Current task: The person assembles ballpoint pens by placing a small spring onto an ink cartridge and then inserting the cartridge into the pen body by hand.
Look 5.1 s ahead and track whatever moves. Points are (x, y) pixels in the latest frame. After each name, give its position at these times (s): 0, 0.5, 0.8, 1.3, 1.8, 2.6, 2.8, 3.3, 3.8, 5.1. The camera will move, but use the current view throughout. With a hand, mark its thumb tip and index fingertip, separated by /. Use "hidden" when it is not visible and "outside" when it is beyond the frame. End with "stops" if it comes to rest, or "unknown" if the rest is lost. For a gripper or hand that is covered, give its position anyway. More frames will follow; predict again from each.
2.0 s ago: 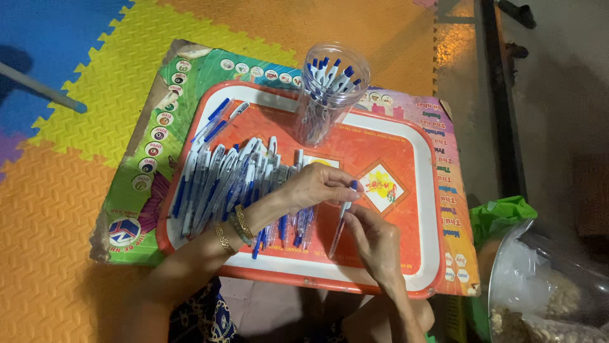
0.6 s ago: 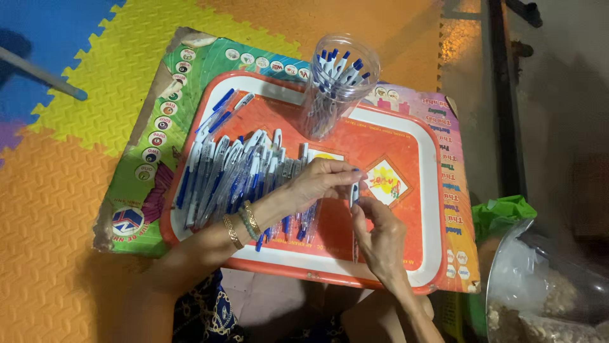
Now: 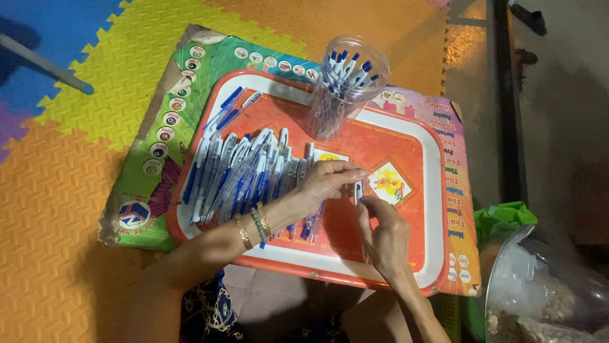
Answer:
clear pen body with white clip: (362, 218) (357, 219) (358, 221) (366, 227) (385, 237) (428, 244) (424, 240) (382, 234) (361, 207) hidden
blue pen plunger: hidden hidden hidden (337, 154) (336, 180) (333, 197) (332, 200) (330, 209) stops
thin ink cartridge: hidden hidden hidden (350, 187) (356, 211) (365, 215) (352, 212) (349, 196) (351, 180) hidden
left hand: (368, 174)/(368, 175) (365, 176)/(367, 176) (364, 179)/(369, 181) (337, 131)/(338, 135) (350, 160)/(349, 162) (328, 195)/(332, 206) (337, 196)/(335, 202) (343, 180)/(336, 184) (335, 174)/(345, 186) (398, 14)/(394, 4)
right hand: (360, 205)/(360, 203) (360, 209)/(356, 209) (361, 213)/(354, 211) (366, 228)/(363, 227) (388, 239)/(390, 237) (426, 257)/(428, 243) (421, 249)/(426, 240) (360, 242)/(372, 248) (352, 202)/(357, 191) (353, 200)/(347, 194)

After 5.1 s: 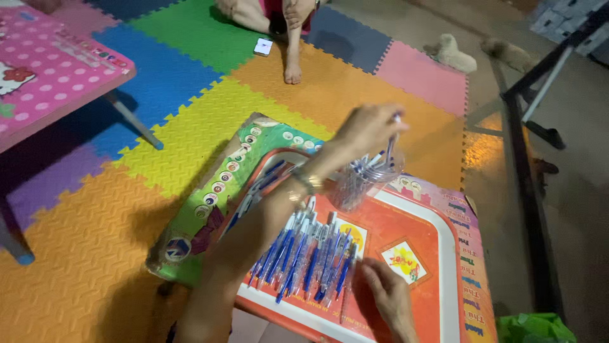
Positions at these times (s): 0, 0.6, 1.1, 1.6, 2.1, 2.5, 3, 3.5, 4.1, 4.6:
clear ballpoint pen with blue plunger: (391, 145) (387, 217) (389, 252) (387, 259) (388, 262) (390, 269) (387, 276) (384, 283) (383, 289) (385, 297)
left hand: (408, 125)/(405, 118) (383, 196)/(392, 181) (394, 233)/(402, 223) (394, 244)/(399, 233) (396, 245)/(399, 237) (395, 247)/(404, 239) (395, 243)/(403, 245) (395, 241)/(401, 247) (397, 252)/(400, 256) (398, 253)/(397, 260)
right hand: (365, 270)/(360, 264) (413, 251)/(420, 236) (392, 257)/(393, 243) (389, 263)/(389, 256) (391, 264)/(391, 258) (395, 267)/(391, 264) (391, 272)/(386, 272) (389, 276)/(383, 277) (387, 286)/(382, 282) (388, 290)/(381, 295)

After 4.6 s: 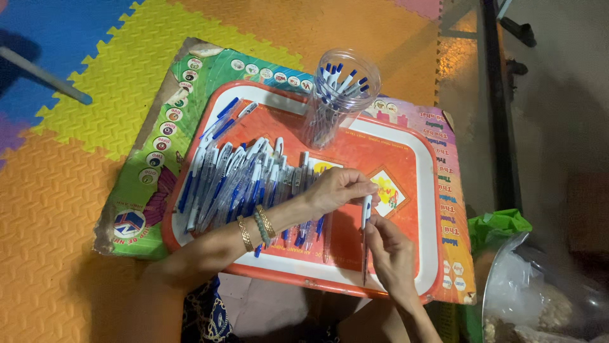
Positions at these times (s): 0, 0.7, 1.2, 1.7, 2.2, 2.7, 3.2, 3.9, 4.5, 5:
right hand: (368, 226)/(361, 231) (365, 220)/(362, 212) (368, 218)/(365, 213) (364, 221)/(363, 213) (361, 221)/(357, 224) (363, 219)/(356, 225) (362, 223)/(358, 229) (364, 221)/(360, 229) stops

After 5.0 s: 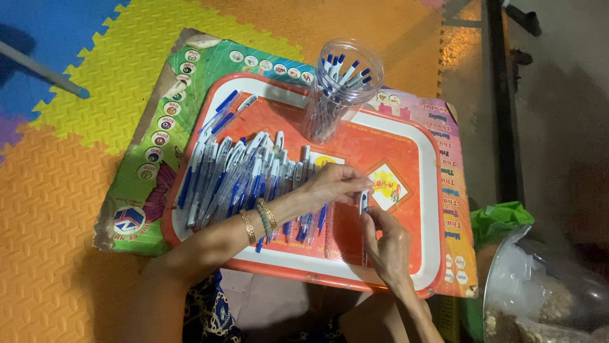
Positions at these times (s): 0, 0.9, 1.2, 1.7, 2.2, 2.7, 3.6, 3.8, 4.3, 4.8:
left hand: (369, 184)/(372, 186) (373, 181)/(375, 181) (366, 183)/(373, 177) (368, 186)/(373, 180) (370, 185)/(371, 179) (367, 177)/(370, 180) (365, 175)/(366, 179) (366, 176)/(368, 179) (364, 179)/(369, 180) (363, 173)/(364, 182)
right hand: (367, 217)/(362, 219) (366, 213)/(358, 208) (362, 210)/(352, 205) (361, 211)/(355, 206) (362, 211)/(355, 203) (363, 214)/(358, 207) (362, 212)/(355, 207) (363, 209)/(358, 199) (364, 211)/(354, 207) (360, 209)/(357, 204)

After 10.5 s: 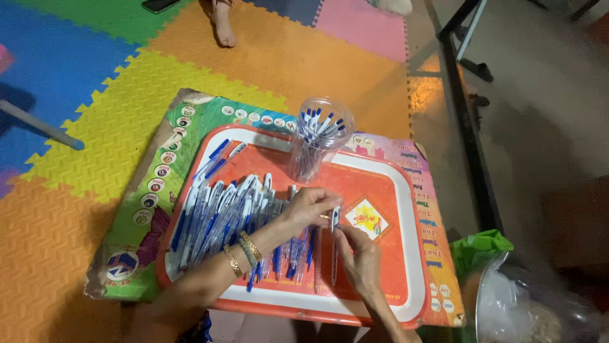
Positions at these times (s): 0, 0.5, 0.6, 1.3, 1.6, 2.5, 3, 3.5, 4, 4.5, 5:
clear ballpoint pen with blue plunger: (335, 243) (332, 241) (331, 241) (331, 240) (331, 241) (332, 234) stops
left hand: (341, 201)/(343, 204) (340, 201)/(342, 203) (340, 199)/(342, 203) (339, 199)/(341, 200) (340, 201)/(340, 202) (337, 200)/(342, 196) (340, 204)/(342, 198) (344, 211)/(344, 190) (340, 207)/(342, 185) (341, 210)/(341, 188) (341, 214)/(343, 190)

